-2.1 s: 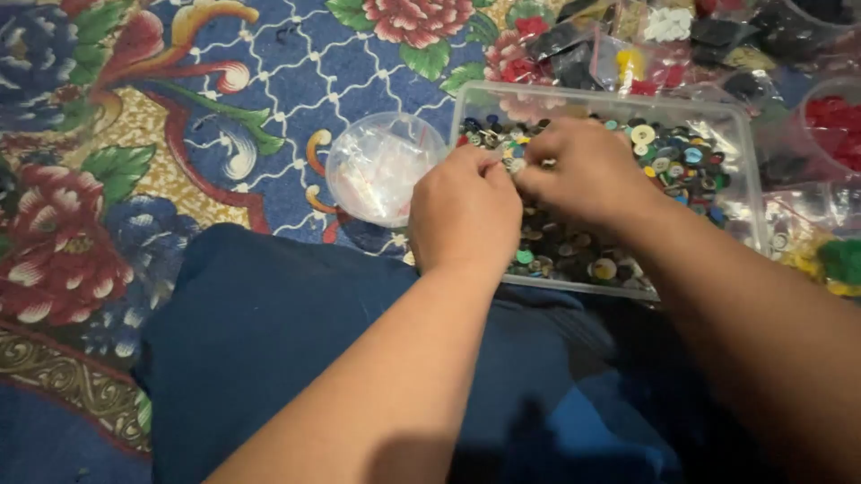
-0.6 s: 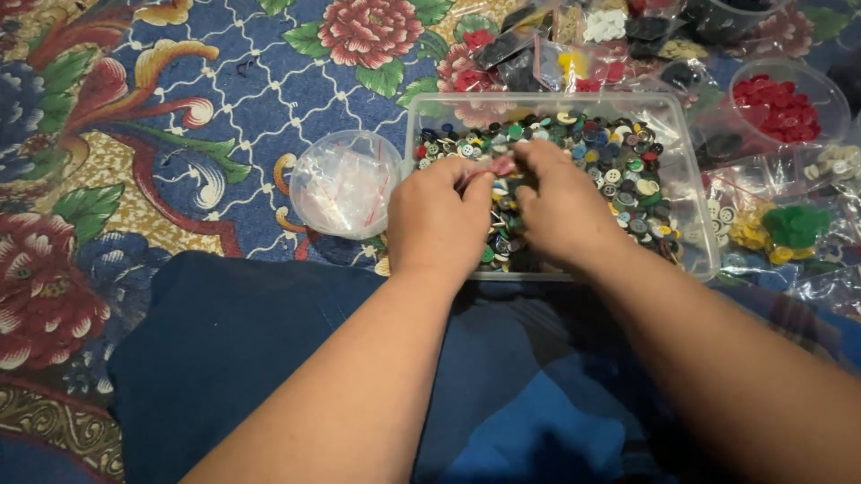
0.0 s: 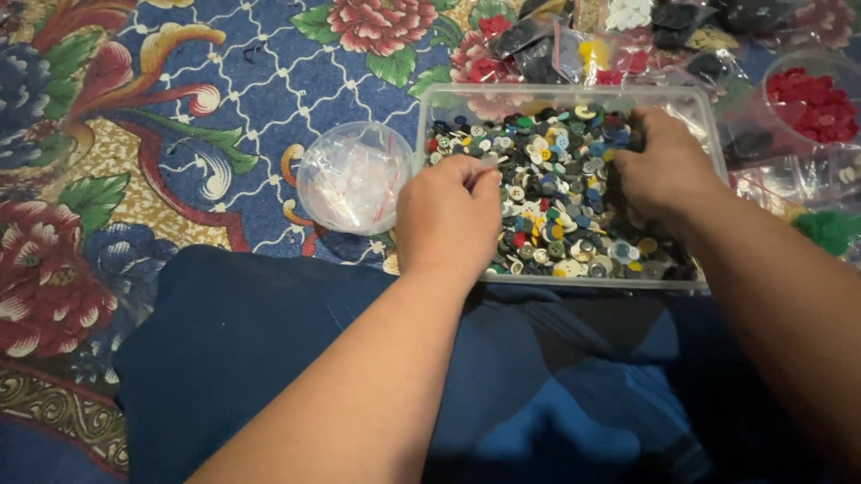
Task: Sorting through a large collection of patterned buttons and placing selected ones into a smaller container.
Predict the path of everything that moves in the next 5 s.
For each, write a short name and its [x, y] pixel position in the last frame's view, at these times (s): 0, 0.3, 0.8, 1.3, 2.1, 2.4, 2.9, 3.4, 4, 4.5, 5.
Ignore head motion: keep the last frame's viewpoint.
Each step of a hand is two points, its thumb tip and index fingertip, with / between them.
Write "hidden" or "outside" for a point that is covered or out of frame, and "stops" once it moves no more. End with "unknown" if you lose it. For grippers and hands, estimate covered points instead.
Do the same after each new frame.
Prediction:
small zip bag of pink buttons: [490, 167] [492, 173] [487, 175] [498, 180] [507, 180] [507, 193] [501, 183] [502, 186] stops
pink button: hidden hidden hidden hidden [592, 126] [514, 188] hidden hidden hidden hidden hidden
pink button: hidden hidden hidden hidden hidden hidden hidden hidden [556, 145] [593, 136] [601, 140]
left hand: [486, 179]/[488, 179] [490, 184]/[490, 188] [493, 185]/[491, 189] [500, 189]/[497, 199] [515, 195]/[509, 196] [515, 203]/[505, 209] [503, 191]/[506, 199] [507, 194]/[509, 194] [513, 197]/[513, 198] stops
right hand: [617, 159]/[628, 121] [566, 180]/[570, 133] [545, 176]/[530, 150] [617, 175]/[631, 172] [589, 144]/[583, 121] [529, 188]/[518, 184] [617, 187]/[615, 181] [630, 203]/[632, 203] [573, 148]/[561, 141] [606, 136]/[607, 129] [578, 137]/[575, 134]

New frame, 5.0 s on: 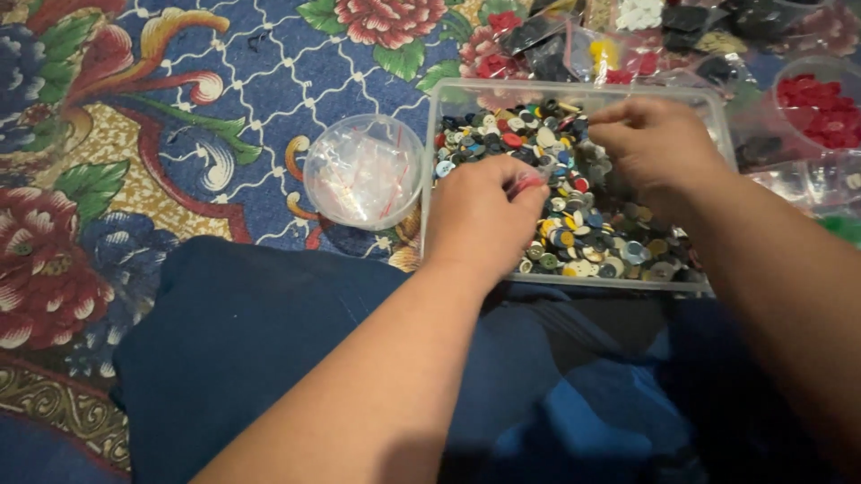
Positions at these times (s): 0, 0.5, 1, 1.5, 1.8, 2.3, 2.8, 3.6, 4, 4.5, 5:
small zip bag of pink buttons: [527, 183] [530, 180] [534, 187] [541, 195] [542, 195] [540, 198] [550, 208] [556, 229] [551, 224] stops
pink button: [624, 136] [630, 140] [636, 143] [554, 193] hidden hidden hidden hidden hidden hidden hidden
left hand: [535, 192]/[531, 192] [537, 191]/[534, 189] [544, 199]/[538, 198] [550, 211]/[543, 210] [546, 208]/[540, 208] [554, 212]/[543, 219] [568, 225]/[559, 231] [568, 199]/[576, 205] [561, 196]/[565, 200] [558, 187]/[552, 200] [553, 190]/[555, 198]
right hand: [596, 134]/[592, 131] [593, 150]/[596, 148] [645, 146]/[648, 152] [571, 191]/[564, 193] [606, 191]/[561, 178] [566, 193]/[551, 178] [573, 205]/[569, 203] [581, 216]/[591, 214] [585, 200]/[580, 212] [588, 208]/[586, 220] [571, 201]/[567, 217]

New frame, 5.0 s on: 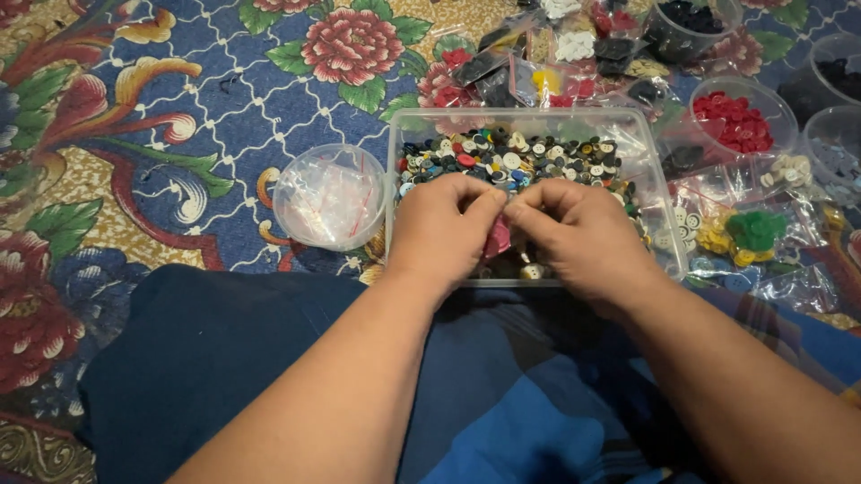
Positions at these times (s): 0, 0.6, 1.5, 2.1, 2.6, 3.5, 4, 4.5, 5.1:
small zip bag of pink buttons: [498, 233] [491, 233] [494, 207] [643, 216] [805, 227] stops
small clear zip bag: hidden hidden hidden hidden hidden hidden [531, 221] [555, 212] [533, 218]
left hand: [495, 204]/[499, 211] [489, 198]/[490, 209] [466, 173]/[468, 182] [349, 204]/[322, 207] [335, 187]/[325, 188] [370, 163]/[336, 180] [530, 229]/[528, 237] [548, 215]/[541, 211] [549, 185]/[522, 209]
right hand: [513, 213]/[511, 228] [505, 209]/[503, 221] [532, 192]/[530, 205] [768, 182]/[787, 165] [578, 261]/[580, 252] [563, 231]/[559, 218] [549, 186]/[536, 192] [578, 173]/[577, 171] [523, 235]/[528, 228]

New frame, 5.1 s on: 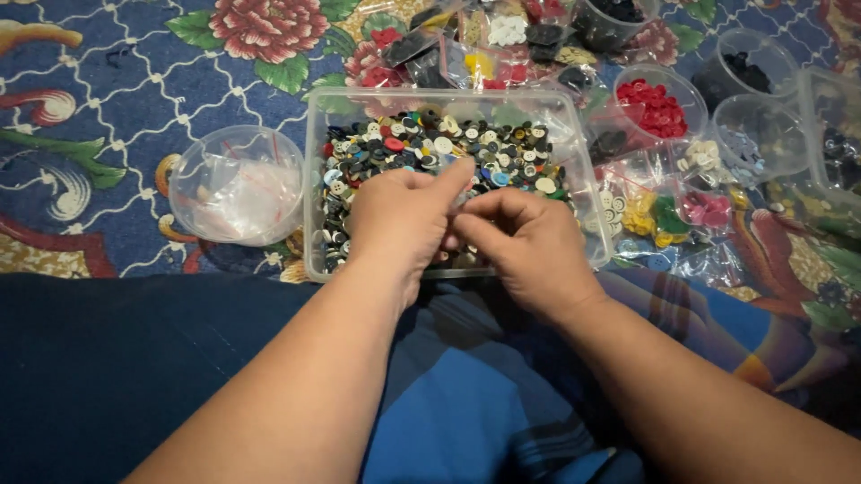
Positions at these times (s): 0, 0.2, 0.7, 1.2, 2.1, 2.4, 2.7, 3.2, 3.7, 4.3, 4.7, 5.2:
small clear zip bag: [460, 204] [473, 193] [479, 187] [478, 197] [495, 204] [481, 202] [459, 196] [436, 193] [372, 148] [383, 150] [386, 156] [420, 183]
left hand: [475, 169]/[450, 195] [485, 182]/[463, 177] [476, 195]/[473, 205] [476, 191]/[469, 207] [482, 223]/[492, 146] [473, 215]/[474, 155] [444, 199]/[441, 184] [424, 190]/[421, 193] [361, 161]/[364, 158] [368, 166]/[371, 153] [373, 173]/[380, 158] [392, 189]/[400, 192]
right hand: [451, 222]/[455, 215] [482, 199]/[477, 195] [484, 201]/[477, 206] [490, 197]/[485, 204] [511, 203]/[508, 189] [505, 202]/[481, 189] [481, 199]/[454, 186] [454, 206]/[442, 201] [450, 178]/[447, 169] [479, 176]/[471, 171] [477, 193]/[467, 189] [438, 185]/[438, 194]

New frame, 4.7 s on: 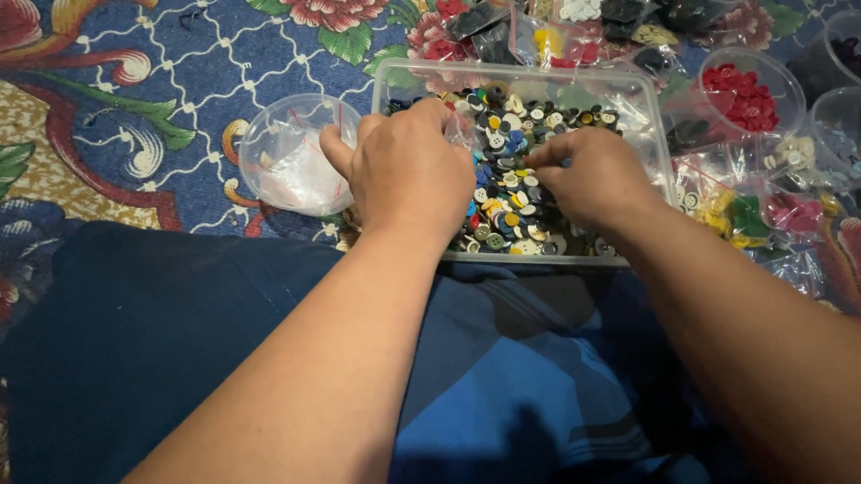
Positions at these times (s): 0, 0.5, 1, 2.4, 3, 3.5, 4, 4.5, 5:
small clear zip bag: [460, 132] [492, 162] [501, 177] [492, 139] [482, 140] [490, 136] [481, 129] stops
left hand: [445, 148]/[452, 133] [465, 166]/[469, 170] [457, 174]/[458, 184] [481, 163]/[485, 129] [480, 163]/[482, 116] [484, 160]/[480, 114] [477, 157]/[468, 113] stops
right hand: [546, 176]/[534, 172] [515, 165]/[513, 175] [518, 191]/[515, 188] [582, 108]/[586, 107] [555, 118]/[560, 127] [541, 109]/[552, 111] [537, 108]/[537, 108] [515, 118]/[516, 133] [539, 139]/[532, 150]

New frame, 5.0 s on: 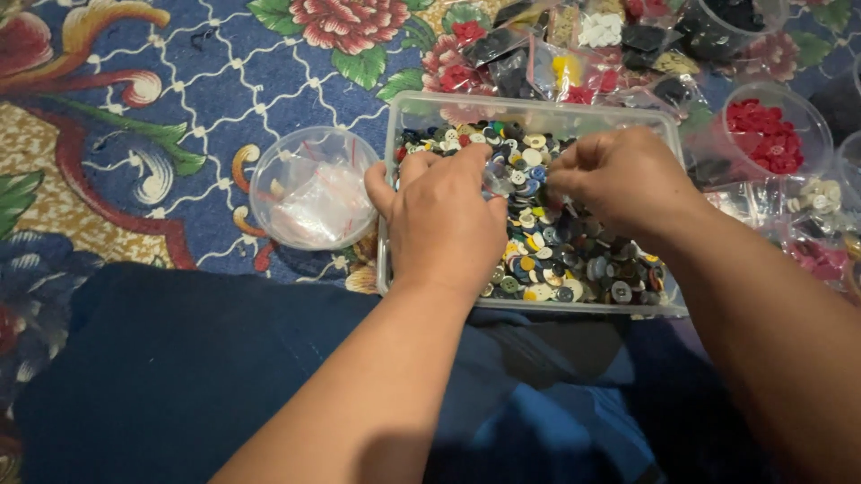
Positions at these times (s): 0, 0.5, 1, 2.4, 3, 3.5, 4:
small clear zip bag: [495, 177] [503, 182] [507, 183] [467, 163] [466, 159] [476, 166] [461, 169]
white patterned button: hidden hidden [592, 174] [476, 137] [496, 140] [529, 159] hidden
left hand: [493, 205]/[484, 157] [494, 206]/[490, 164] [500, 207]/[495, 162] [478, 187]/[455, 133] [472, 184]/[449, 137] [475, 189]/[464, 139] [469, 188]/[451, 146]
right hand: [557, 186]/[550, 196] [575, 189]/[581, 192] [613, 173]/[600, 144] [493, 141]/[491, 132] [513, 141]/[505, 152] [542, 158]/[540, 164] [490, 142]/[485, 150]

